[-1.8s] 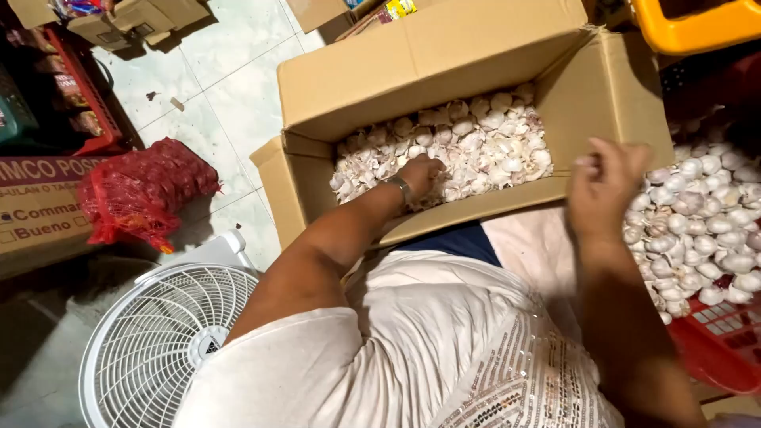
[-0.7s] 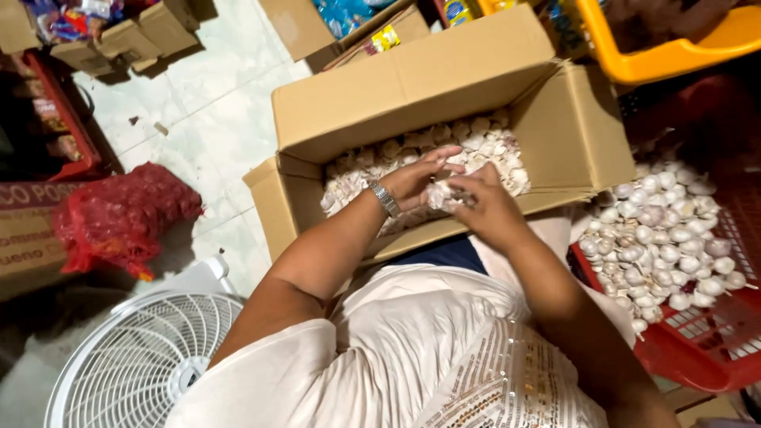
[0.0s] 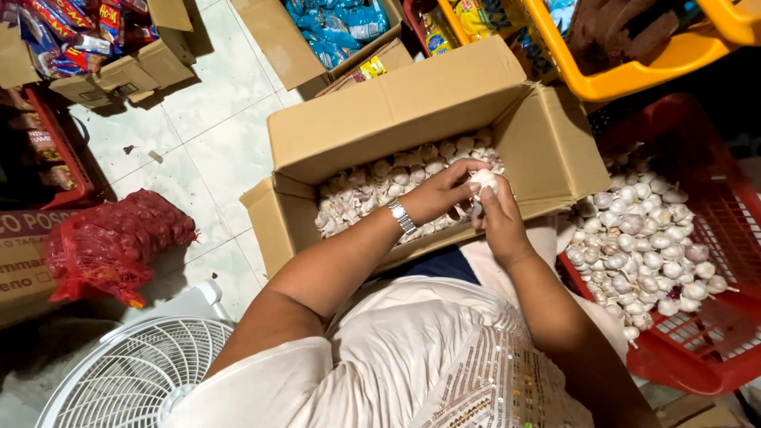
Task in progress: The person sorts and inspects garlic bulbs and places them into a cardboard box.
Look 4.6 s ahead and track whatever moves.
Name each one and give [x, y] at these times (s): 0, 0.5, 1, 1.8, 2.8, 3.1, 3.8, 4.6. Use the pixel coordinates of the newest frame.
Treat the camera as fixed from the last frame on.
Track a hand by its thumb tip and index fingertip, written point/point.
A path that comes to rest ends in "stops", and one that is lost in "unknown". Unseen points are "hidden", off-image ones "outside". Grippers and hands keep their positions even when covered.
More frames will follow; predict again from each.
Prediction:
white garlic bulb with exposed cloves: [482, 183] [508, 183] [488, 185] [489, 191] [494, 191] [489, 192] [487, 198] [488, 201]
left hand: [477, 187]/[488, 168] [504, 204]/[512, 162] [483, 202]/[496, 165] [479, 178]/[489, 174] [477, 191]/[483, 177] [477, 187]/[475, 184] [477, 195]/[478, 187] [474, 200]/[473, 190]
right hand: [486, 187]/[476, 178] [530, 179]/[512, 170] [509, 174]/[493, 166] [507, 184]/[493, 182] [505, 188]/[499, 174] [499, 190]/[492, 175] [491, 195]/[484, 180] [483, 201]/[478, 188]

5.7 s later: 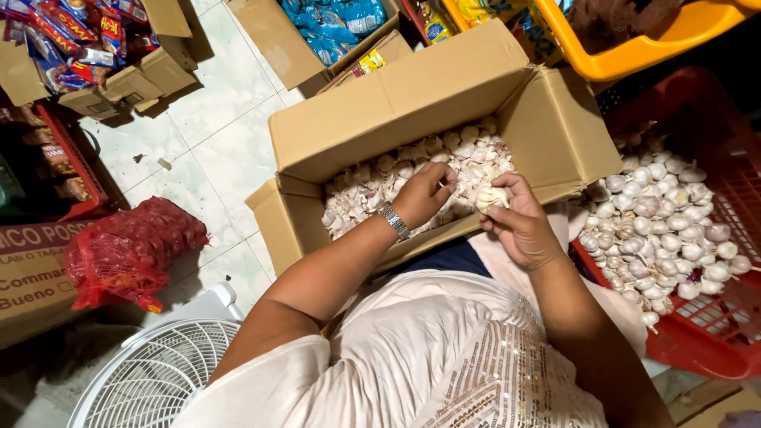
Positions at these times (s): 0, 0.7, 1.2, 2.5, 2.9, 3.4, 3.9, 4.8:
white garlic bulb with exposed cloves: [492, 199] [488, 196] [480, 186] [475, 187] [469, 187] [525, 199] hidden hidden
left hand: [453, 188]/[451, 181] [487, 199]/[495, 187] [473, 187]/[482, 173] [458, 197]/[473, 170] [461, 195]/[467, 174] [470, 212]/[480, 191] [442, 194]/[449, 186] [374, 247]/[376, 245]
right hand: [491, 207]/[495, 184] [493, 191]/[482, 187] [501, 172]/[481, 160] [503, 176]/[508, 165] [500, 198]/[490, 174] [551, 186]/[536, 182] [726, 316]/[719, 311] [500, 191]/[507, 182]

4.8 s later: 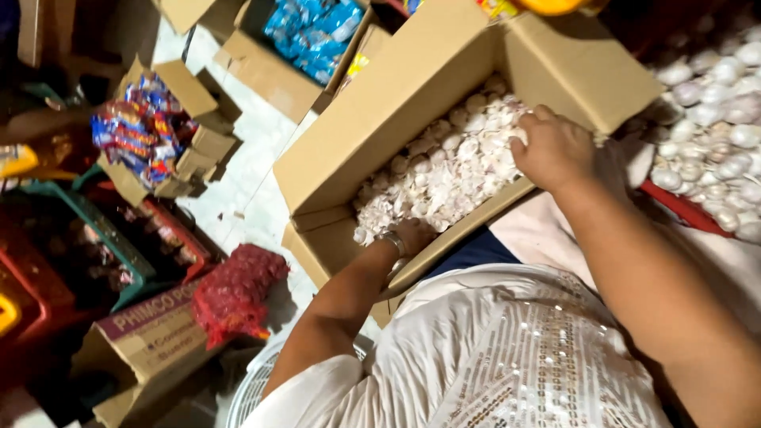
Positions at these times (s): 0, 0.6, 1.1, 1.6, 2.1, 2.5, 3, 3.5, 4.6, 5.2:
white garlic bulb with short stem: hidden hidden hidden hidden hidden [450, 188] [484, 158] [483, 162] [477, 145] [483, 151]
left hand: [431, 241]/[433, 237] [399, 213]/[399, 197] [399, 215]/[381, 199] [406, 183]/[407, 174] [416, 194]/[408, 185] [445, 168]/[451, 161] [459, 166]/[471, 154] [481, 171]/[475, 155] [459, 170]/[456, 149] [467, 145]/[460, 144]
right hand: [513, 143]/[519, 129] [514, 135]/[527, 125] [517, 134]/[531, 123] [513, 131]/[526, 120] [511, 133]/[521, 120] [504, 139]/[515, 125] [479, 179]/[478, 143] [476, 181]/[484, 142] [474, 161]/[467, 131] [472, 168]/[476, 140]

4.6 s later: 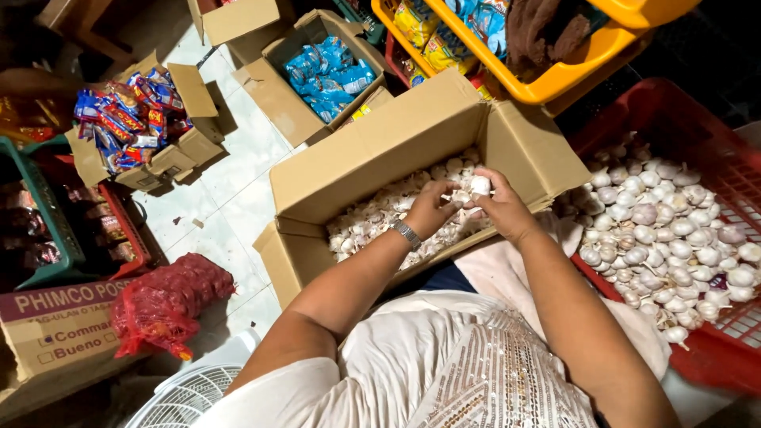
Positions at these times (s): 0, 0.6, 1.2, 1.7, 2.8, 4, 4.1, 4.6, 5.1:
white garlic bulb with short stem: [478, 187] [481, 192] [472, 194] [479, 191] [474, 199] [465, 190] [462, 190] [463, 196] [468, 193]
left hand: [456, 205]/[458, 187] [469, 185]/[463, 183] [441, 184]/[439, 180] [474, 197]/[475, 178] [465, 187]/[463, 187] [463, 196]/[462, 178] [459, 195]/[457, 178] [455, 198]/[462, 186] [461, 199]/[466, 181]
right hand: [474, 196]/[474, 172] [471, 202]/[479, 181] [468, 206]/[465, 183] [478, 189]/[472, 182] [470, 194]/[466, 183] [474, 197]/[469, 185] [472, 201]/[472, 191] [478, 192]/[469, 172] [471, 202]/[463, 183]

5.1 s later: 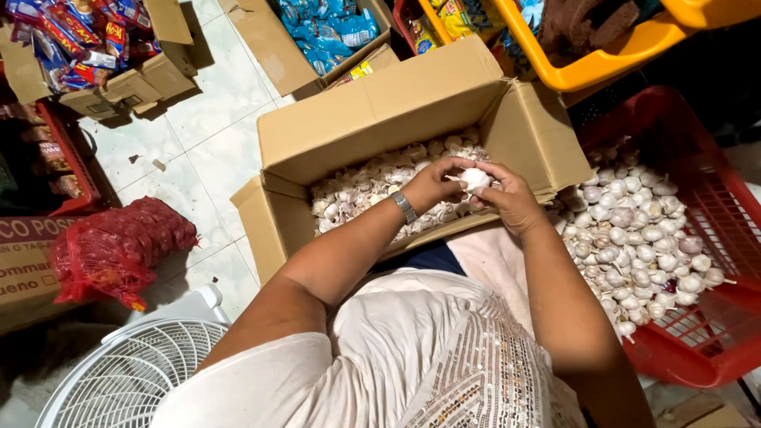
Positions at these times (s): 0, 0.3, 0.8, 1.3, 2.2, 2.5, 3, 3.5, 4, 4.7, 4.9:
white garlic bulb with short stem: [474, 180] [483, 173] [481, 184] [482, 185] [493, 179] [492, 181] [495, 181] [481, 179] stops
left hand: [465, 184]/[473, 166] [470, 183]/[474, 168] [471, 179]/[466, 177] [469, 176]/[468, 177] [471, 177]/[475, 165] [484, 186]/[487, 166] [498, 179]/[489, 175] [469, 179]/[474, 164] [474, 189]/[471, 172] [467, 184]/[466, 175] [467, 184]/[466, 176]
right hand: [478, 190]/[472, 168] [483, 179]/[484, 162] [477, 193]/[474, 171] [482, 193]/[473, 176] [494, 181]/[493, 163] [501, 182]/[494, 165] [503, 169]/[501, 172] [480, 192]/[479, 166] [482, 185]/[481, 165] [472, 195]/[475, 163] [470, 197]/[474, 166]

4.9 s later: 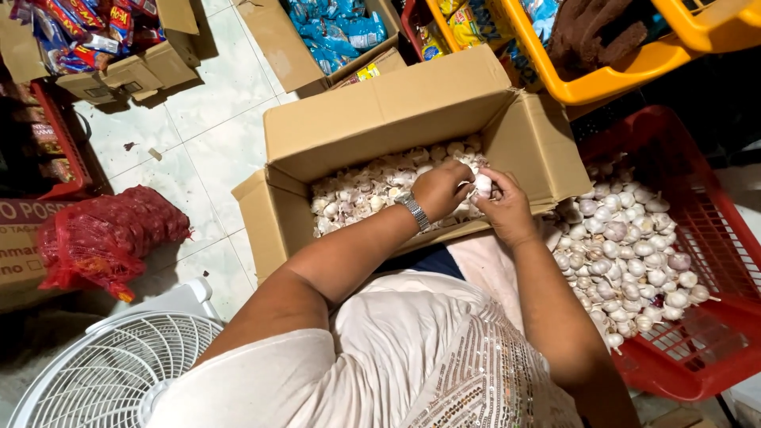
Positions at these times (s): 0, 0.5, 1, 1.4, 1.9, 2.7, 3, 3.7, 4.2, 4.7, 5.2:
white garlic bulb with short stem: [482, 184] [478, 189] [477, 190] [478, 192] [478, 189] [481, 188] [484, 187] [495, 187] [487, 185] [489, 186] [503, 188]
left hand: [471, 188]/[470, 180] [466, 191]/[465, 188] [467, 192]/[465, 183] [442, 171]/[438, 166] [464, 185]/[470, 175] [467, 189]/[466, 182] [467, 190]/[466, 183] [459, 172]/[452, 172] [472, 185]/[477, 170] [485, 190]/[482, 178] [481, 187]/[487, 174]
right hand: [472, 201]/[478, 171] [472, 204]/[470, 179] [474, 205]/[468, 179] [479, 203]/[471, 177] [485, 188]/[477, 178] [476, 196]/[479, 177] [482, 197]/[479, 177] [503, 189]/[495, 172] [491, 188]/[484, 170] [494, 184]/[488, 175] [518, 174]/[508, 171]

